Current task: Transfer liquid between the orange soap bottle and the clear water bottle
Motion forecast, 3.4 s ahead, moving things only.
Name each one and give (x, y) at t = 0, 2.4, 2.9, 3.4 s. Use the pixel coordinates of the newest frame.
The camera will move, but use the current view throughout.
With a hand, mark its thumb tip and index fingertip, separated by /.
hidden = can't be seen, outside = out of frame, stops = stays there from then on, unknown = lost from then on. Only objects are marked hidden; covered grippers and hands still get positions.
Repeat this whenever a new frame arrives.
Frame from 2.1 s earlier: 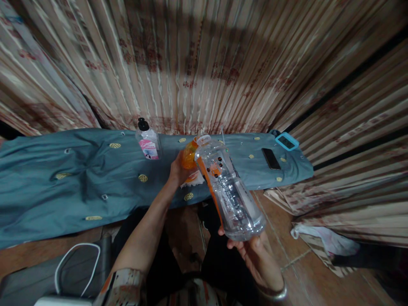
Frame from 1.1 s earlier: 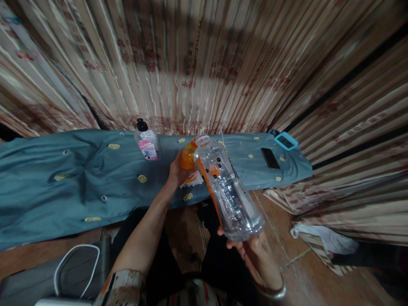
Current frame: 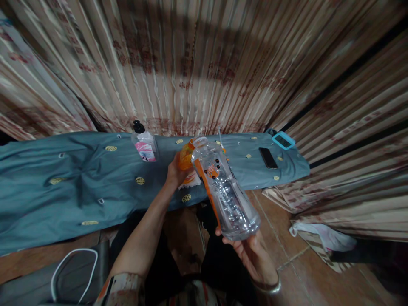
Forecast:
right hand: (250, 237)/(237, 216) (256, 227)/(236, 214) stops

